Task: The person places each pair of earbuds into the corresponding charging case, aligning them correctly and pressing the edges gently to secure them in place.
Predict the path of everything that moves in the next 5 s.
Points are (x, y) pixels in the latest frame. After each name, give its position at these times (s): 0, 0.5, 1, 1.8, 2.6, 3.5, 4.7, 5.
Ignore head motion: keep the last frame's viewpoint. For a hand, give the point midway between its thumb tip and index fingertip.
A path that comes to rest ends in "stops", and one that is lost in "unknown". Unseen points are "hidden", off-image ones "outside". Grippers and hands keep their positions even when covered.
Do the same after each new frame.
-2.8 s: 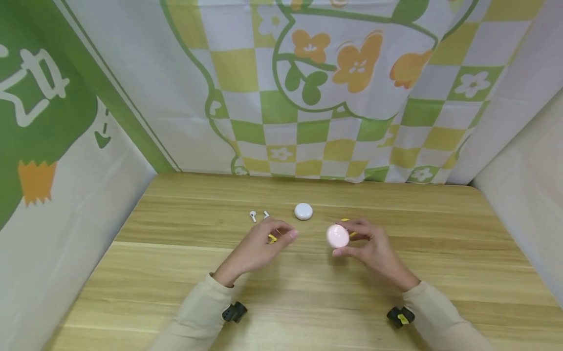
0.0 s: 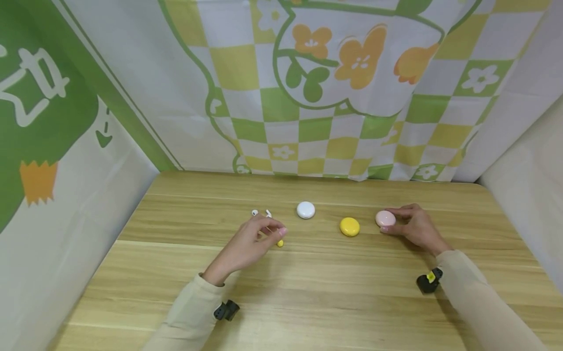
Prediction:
right hand: (373, 219) (372, 218) (374, 215) (355, 220) (342, 227) (339, 226) stops

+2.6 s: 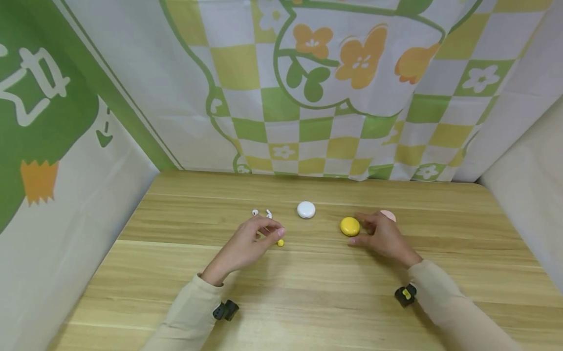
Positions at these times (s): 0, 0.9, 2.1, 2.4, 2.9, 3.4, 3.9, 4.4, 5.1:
yellow round earbud case: (350, 226) (350, 226) (350, 224) (345, 225) (335, 227) (327, 232) (321, 236) (318, 237) (316, 230)
left hand: (277, 230) (278, 230) (283, 232) (286, 231) (293, 232) (302, 232) (307, 234) (305, 235) (304, 230)
right hand: (342, 227) (339, 225) (340, 225) (336, 226) (325, 229) (317, 233) (311, 237) (309, 237) (313, 233)

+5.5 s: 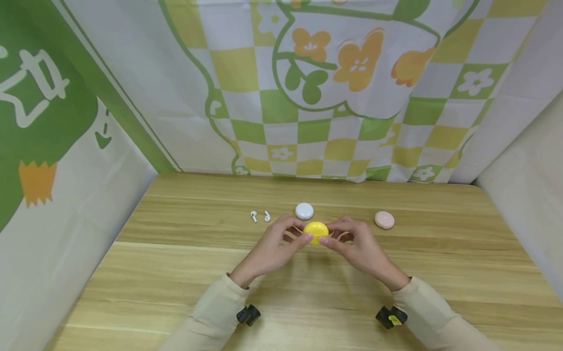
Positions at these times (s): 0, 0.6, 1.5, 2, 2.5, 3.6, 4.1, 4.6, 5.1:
left hand: (303, 232) (307, 229) (304, 228) (303, 228) (293, 222) (267, 239) (268, 240) stops

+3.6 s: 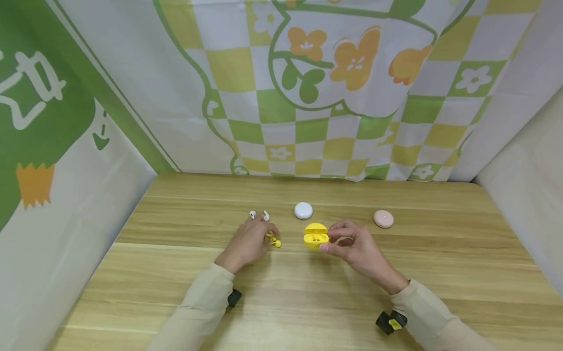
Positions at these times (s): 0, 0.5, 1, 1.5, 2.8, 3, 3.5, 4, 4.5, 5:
yellow earbud: (271, 237) (271, 238) (271, 239) (272, 239) (277, 233) (279, 233) (281, 231) (282, 227) (286, 226) (296, 226)
left hand: (265, 239) (267, 240) (269, 240) (270, 241) (273, 232) (275, 233) (277, 228) (280, 227) (285, 226) (295, 228)

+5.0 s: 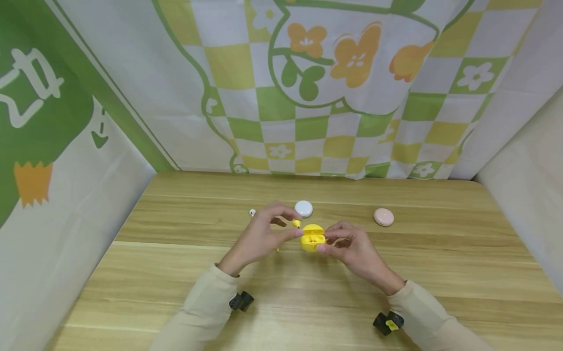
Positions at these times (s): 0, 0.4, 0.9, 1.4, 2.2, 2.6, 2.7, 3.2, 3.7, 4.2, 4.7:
yellow earbud: (296, 224) (305, 228) (306, 229) (306, 230) (307, 233) (308, 234) stops
left hand: (295, 226) (303, 230) (304, 232) (305, 232) (305, 232) (298, 229) (295, 228) (280, 232) (275, 237) (276, 240) (276, 242)

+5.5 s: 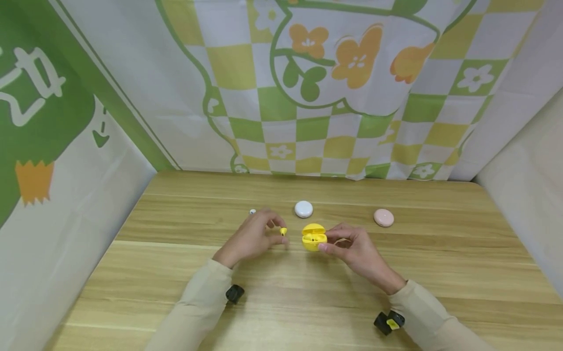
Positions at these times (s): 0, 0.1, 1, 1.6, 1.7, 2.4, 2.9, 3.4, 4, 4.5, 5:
yellow earbud: (283, 231) (284, 230) (306, 228) (313, 232) (314, 232) (315, 234) (315, 236) (315, 238) (315, 240) (316, 241) hidden
left hand: (279, 235) (279, 233) (301, 232) (307, 236) (308, 236) (308, 236) (308, 235) (303, 230) (301, 229) (298, 232) (299, 234)

